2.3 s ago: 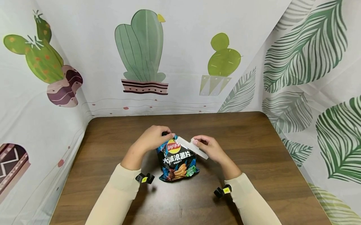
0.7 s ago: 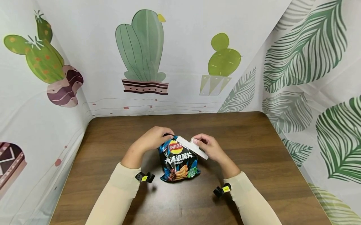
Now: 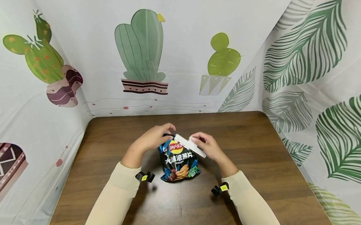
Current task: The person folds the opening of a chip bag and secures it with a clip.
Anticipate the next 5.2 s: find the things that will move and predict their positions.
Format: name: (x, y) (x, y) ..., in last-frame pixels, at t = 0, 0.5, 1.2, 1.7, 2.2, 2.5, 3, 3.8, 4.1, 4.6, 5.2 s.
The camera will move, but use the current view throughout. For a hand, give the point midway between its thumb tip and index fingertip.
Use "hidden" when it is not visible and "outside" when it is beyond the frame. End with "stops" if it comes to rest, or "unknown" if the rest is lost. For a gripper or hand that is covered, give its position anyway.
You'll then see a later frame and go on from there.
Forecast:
blue and black Lay's chip bag: (178, 159) (179, 158) (179, 159) (180, 158) (180, 158) (180, 158) (180, 158) (178, 156) (176, 154) (176, 151) (175, 148)
white plastic bag clip: (191, 145) (190, 143) (188, 142) (188, 141) (187, 141) (186, 141) (186, 141) (186, 140) (186, 139) (184, 136) (183, 132)
left hand: (175, 134) (176, 134) (176, 133) (175, 133) (175, 134) (175, 134) (176, 135) (176, 132) (176, 130) (175, 129) (174, 125)

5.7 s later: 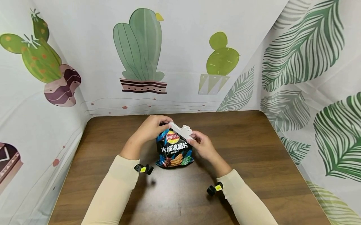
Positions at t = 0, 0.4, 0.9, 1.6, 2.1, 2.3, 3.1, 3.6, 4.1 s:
left hand: (173, 124) (173, 123) (170, 121) (160, 117) (159, 128) (161, 132) (163, 138) stops

